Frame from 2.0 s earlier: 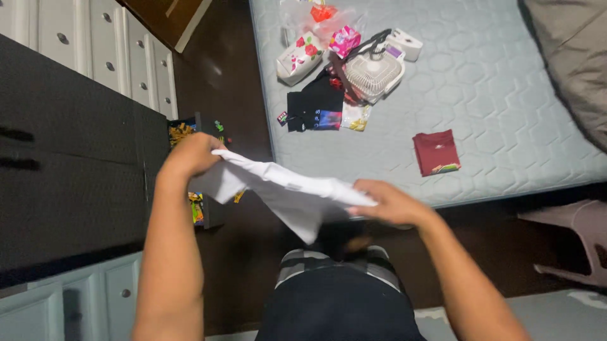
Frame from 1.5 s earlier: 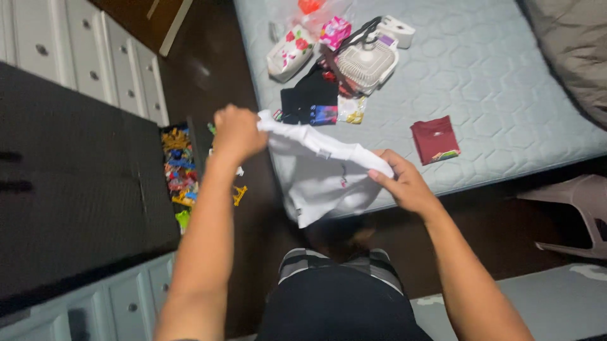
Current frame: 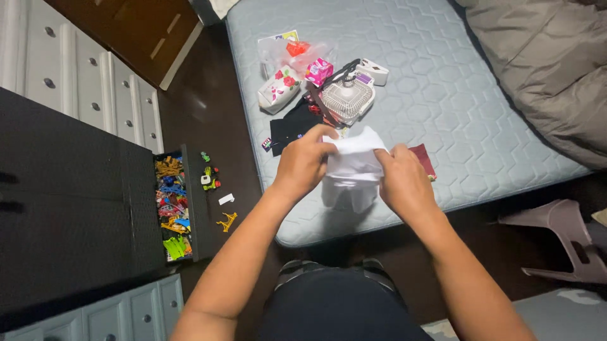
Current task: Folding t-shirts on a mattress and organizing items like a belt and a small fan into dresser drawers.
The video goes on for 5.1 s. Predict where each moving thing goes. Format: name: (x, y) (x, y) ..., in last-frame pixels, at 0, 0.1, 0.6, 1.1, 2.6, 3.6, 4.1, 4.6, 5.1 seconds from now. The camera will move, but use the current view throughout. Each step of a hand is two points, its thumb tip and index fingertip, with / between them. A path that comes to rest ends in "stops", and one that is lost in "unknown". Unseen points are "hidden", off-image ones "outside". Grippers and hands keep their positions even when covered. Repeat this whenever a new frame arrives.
white t-shirt: (354, 166) (353, 167) (357, 173) (367, 173) (311, 173) (311, 184) (293, 195) (332, 186) (331, 192)
left hand: (323, 157)/(336, 153) (323, 156)/(344, 140) (334, 142)/(337, 136) (331, 178)/(337, 172) (256, 168)/(263, 160) (249, 172)/(255, 162) (257, 145)/(258, 141) (343, 192)/(337, 185) (284, 195)/(273, 197)
right hand: (387, 176)/(376, 152) (386, 175)/(380, 148) (402, 159)/(388, 146) (392, 152)/(401, 148) (360, 181)/(361, 167) (375, 179)/(364, 172) (339, 212)/(336, 206) (385, 219)/(397, 216) (377, 165)/(384, 168)

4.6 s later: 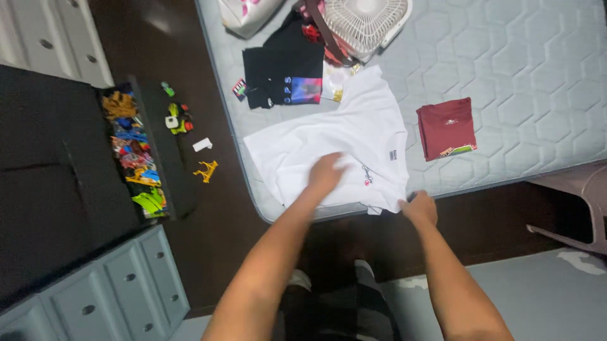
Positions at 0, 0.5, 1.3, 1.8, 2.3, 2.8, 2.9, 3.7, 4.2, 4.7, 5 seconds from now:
white t-shirt: (334, 152) (331, 158) (328, 116) (331, 141) (331, 152) (330, 153) (330, 151) (336, 172) stops
left hand: (348, 167)/(340, 154) (270, 160)/(256, 163) (201, 142)/(181, 136) (264, 195)/(258, 190) (270, 209)/(267, 206) (249, 166)/(237, 160) (252, 152)/(238, 142) (266, 196)/(264, 192) (269, 209)/(267, 198) (368, 165)/(361, 161) (340, 174)/(333, 166)
right hand: (399, 199)/(414, 194) (398, 124)/(405, 128) (460, 81)/(470, 73) (429, 152)/(426, 147) (418, 167)/(420, 162) (399, 112)/(402, 110) (389, 98)/(391, 92) (408, 159)/(411, 151) (384, 174)/(391, 153) (396, 159)/(401, 148) (391, 153)/(398, 139)

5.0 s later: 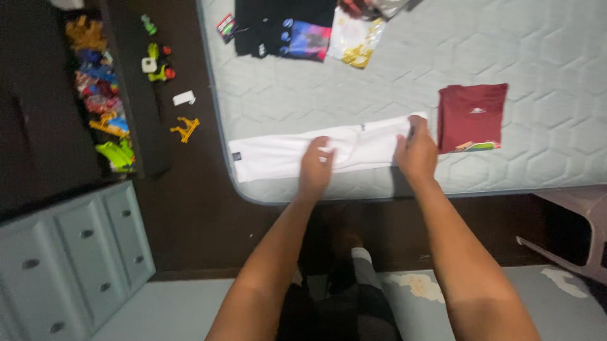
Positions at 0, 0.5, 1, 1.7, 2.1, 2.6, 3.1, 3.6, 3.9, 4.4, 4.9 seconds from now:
white t-shirt: (330, 150) (328, 151) (361, 145) (363, 145) (389, 145) (390, 139) (458, 146) (480, 119) (482, 115) (476, 122) (476, 122)
black t-shirt with colorful print: (283, 27) (283, 27) (283, 27) (283, 27) (283, 27) (283, 27) (283, 27) (283, 27) (283, 27) (283, 27) (275, 6)
left hand: (334, 150)/(328, 139) (245, 164)/(236, 166) (311, 160)/(308, 149) (314, 154)/(294, 147) (380, 147)/(381, 139) (387, 142)/(366, 132) (471, 177)/(475, 148) (470, 111)/(460, 77) (450, 109)/(434, 84) (329, 113)/(322, 105) (236, 173)/(235, 165)
right hand: (400, 134)/(412, 118) (329, 160)/(339, 136) (347, 151)/(366, 133) (343, 155)/(344, 139) (392, 134)/(391, 129) (417, 118)/(431, 107) (478, 153)/(470, 135) (508, 121)/(531, 101) (455, 122)/(487, 93) (386, 92)/(400, 79) (295, 36)/(308, 45)

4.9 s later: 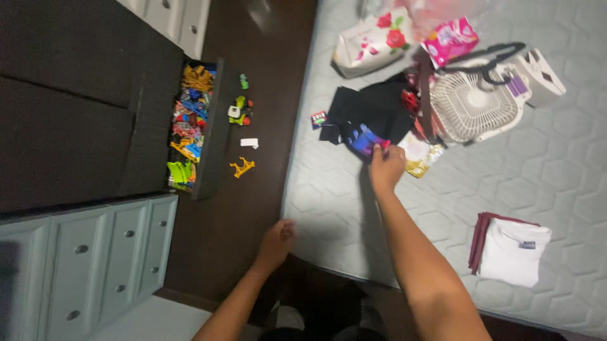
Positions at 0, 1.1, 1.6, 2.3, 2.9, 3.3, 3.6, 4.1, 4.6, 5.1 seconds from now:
black t-shirt with colorful print: (365, 118) (379, 288) (337, 327) outside (342, 322) (355, 336) outside (326, 335) outside (329, 336)
"KIDS" clothing tag: (319, 119) (293, 180) (356, 235) (347, 256) (344, 242) (343, 249) (350, 262) (331, 285) (348, 299) (321, 307)
left hand: (294, 232)/(294, 224) (305, 244)/(312, 224) outside/(356, 298) outside/(360, 340) outside outside/(360, 325) outside/(351, 339) (338, 340)/(345, 327) outside/(339, 330) (334, 330)/(342, 314)
right hand: (377, 145)/(384, 153) outside/(449, 321) outside/(414, 338) outside/(397, 330) (383, 323)/(384, 312) (390, 337)/outside outside outside outside outside

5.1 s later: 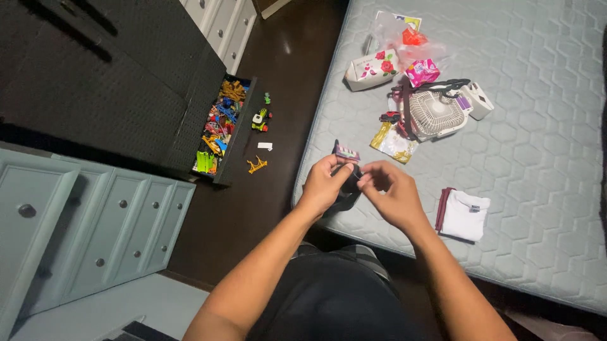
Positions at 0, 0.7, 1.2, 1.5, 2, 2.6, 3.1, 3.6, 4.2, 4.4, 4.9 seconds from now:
black t-shirt with colorful print: (345, 192) (343, 197) (342, 200) (349, 195) (351, 193) (353, 186) (353, 195) (341, 172) (309, 180) (295, 195) (245, 178)
"KIDS" clothing tag: (347, 152) (350, 145) (353, 150) (353, 137) (352, 130) (363, 138) (366, 143) (517, 32) stops
left hand: (353, 166)/(356, 165) (352, 162)/(355, 159) (348, 163)/(348, 167) (349, 151)/(351, 154) (350, 148)/(356, 152) (357, 155)/(354, 154) (356, 158)/(357, 164) (336, 136)/(344, 136) (306, 151)/(311, 150) (293, 159)/(298, 158) (241, 154)/(247, 152)
right hand: (364, 181)/(365, 174) (361, 180)/(353, 186) (348, 182)/(345, 192) (357, 175)/(352, 182) (374, 159)/(363, 153) (363, 176)/(357, 173) (364, 180)/(359, 186) (376, 162)/(368, 172) (341, 154)/(333, 158) (321, 162)/(319, 165) (268, 142)/(259, 126)

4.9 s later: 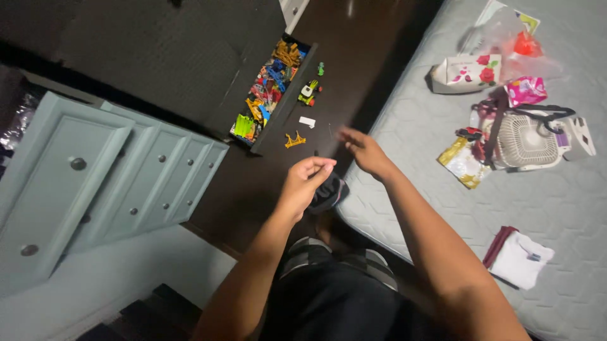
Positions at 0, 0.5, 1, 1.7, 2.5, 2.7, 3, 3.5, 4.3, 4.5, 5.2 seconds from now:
black t-shirt with colorful print: (327, 193) (363, 160) (439, 190) (528, 242) (507, 263) (502, 250) (505, 239) (500, 236) (495, 253) (477, 250) (430, 233)
left hand: (329, 167)/(333, 163) (372, 153)/(382, 139) (399, 131)/(429, 123) (508, 168)/(480, 168) (429, 198)/(460, 159) (431, 207)/(452, 158) (443, 216)/(485, 187) (457, 227)/(488, 206) (448, 272)/(453, 246) (440, 258)/(441, 223) (386, 200)/(394, 188)
right hand: (348, 147)/(342, 127) (370, 170)/(363, 150) (483, 186)/(509, 203) outside (568, 308)/(573, 309) (564, 296)/(570, 298) (561, 269)/(571, 269) (496, 277)/(513, 269) (516, 301)/(512, 289) (510, 291)/(504, 282) (456, 279)/(461, 271)

